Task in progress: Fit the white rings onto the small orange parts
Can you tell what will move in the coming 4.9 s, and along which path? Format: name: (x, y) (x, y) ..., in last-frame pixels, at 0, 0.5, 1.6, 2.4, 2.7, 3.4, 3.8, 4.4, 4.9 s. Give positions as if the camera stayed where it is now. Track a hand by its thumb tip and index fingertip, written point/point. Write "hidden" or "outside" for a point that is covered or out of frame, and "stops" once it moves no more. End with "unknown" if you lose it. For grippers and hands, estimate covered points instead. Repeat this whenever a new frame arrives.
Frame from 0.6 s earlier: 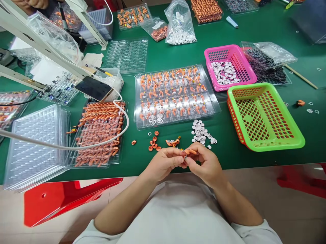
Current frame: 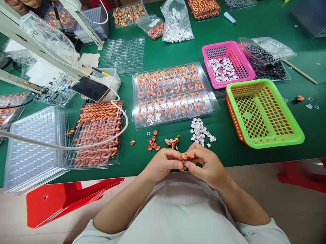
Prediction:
left hand: (185, 165)/(184, 160) (185, 164)/(184, 161) (187, 157)/(188, 156) (184, 158)/(187, 159) (187, 154)/(189, 155) (186, 155)/(186, 151) (184, 155)/(189, 152) (183, 155)/(187, 150) (183, 160)/(189, 151)
right hand: (186, 163)/(182, 163) (186, 161)/(185, 162) (190, 157)/(186, 156) (188, 157)/(183, 156) (189, 154)/(184, 151) (189, 156)/(185, 149) (190, 154)/(185, 153) (190, 154)/(187, 155) (189, 155)/(186, 157)

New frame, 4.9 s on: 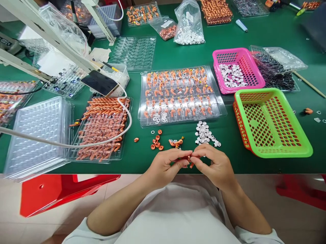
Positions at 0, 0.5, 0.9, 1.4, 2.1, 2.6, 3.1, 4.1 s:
small orange hook-shaped part with yellow tab: (190, 159) (197, 162) (193, 159) (189, 161) (187, 167) (189, 155) (189, 155) (194, 157)
left hand: (188, 162)/(195, 154) (195, 164)/(201, 156) (191, 163)/(198, 154) (186, 165)/(192, 156) (189, 172)/(194, 166) (186, 157)/(188, 150) (190, 154)/(190, 152) (188, 162)/(192, 160)
right hand: (194, 158)/(192, 160) (199, 159)/(196, 161) (194, 159)/(193, 161) (192, 161)/(189, 162) (192, 169)/(185, 173) (189, 163)/(187, 153) (195, 153)/(191, 152) (202, 156)/(196, 145)

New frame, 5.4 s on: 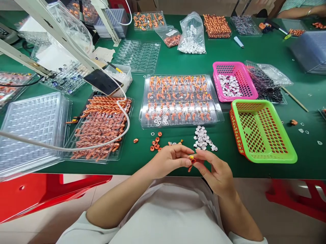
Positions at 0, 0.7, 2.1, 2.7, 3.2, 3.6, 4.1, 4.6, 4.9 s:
small orange hook-shaped part with yellow tab: (192, 161) (191, 157) (188, 157) (193, 157) (197, 153) stops
left hand: (194, 162)/(195, 155) (193, 160)/(195, 153) (189, 157)/(194, 154) (194, 156)/(195, 154) (197, 151)/(198, 147) (197, 153)/(199, 149) (196, 155)/(199, 148) stops
right hand: (197, 164)/(196, 151) (194, 169)/(196, 159) (195, 164)/(186, 158) (198, 157)/(196, 157) (201, 158)/(199, 157) (200, 156)/(198, 156) stops

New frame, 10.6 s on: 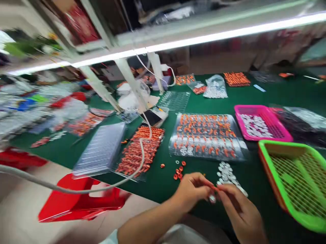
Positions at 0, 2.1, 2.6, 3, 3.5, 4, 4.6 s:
small orange hook-shaped part with yellow tab: (214, 192) (218, 187) (222, 194) (222, 191) (221, 188) stops
left hand: (218, 194)/(212, 190) (218, 188)/(210, 184) (220, 192)/(220, 190) (220, 192)/(221, 191) (216, 189)/(220, 189) (214, 190)/(220, 189) (216, 191)/(222, 189)

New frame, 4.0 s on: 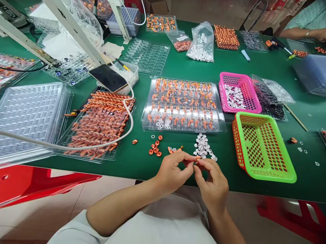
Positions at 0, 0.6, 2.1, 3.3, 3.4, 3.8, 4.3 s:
small orange hook-shaped part with yellow tab: (197, 160) (198, 159) (197, 173) (195, 173) stops
left hand: (191, 163)/(197, 161) (193, 164)/(199, 162) (195, 176)/(199, 175) (192, 174)/(197, 174) (192, 175)/(196, 173) (192, 174)/(197, 172) (188, 174)/(196, 172)
right hand: (197, 168)/(197, 163) (198, 169)/(198, 164) (200, 175)/(198, 170) (198, 176)/(197, 170) (198, 176)/(197, 170) (198, 174)/(197, 169) (198, 171)/(196, 166)

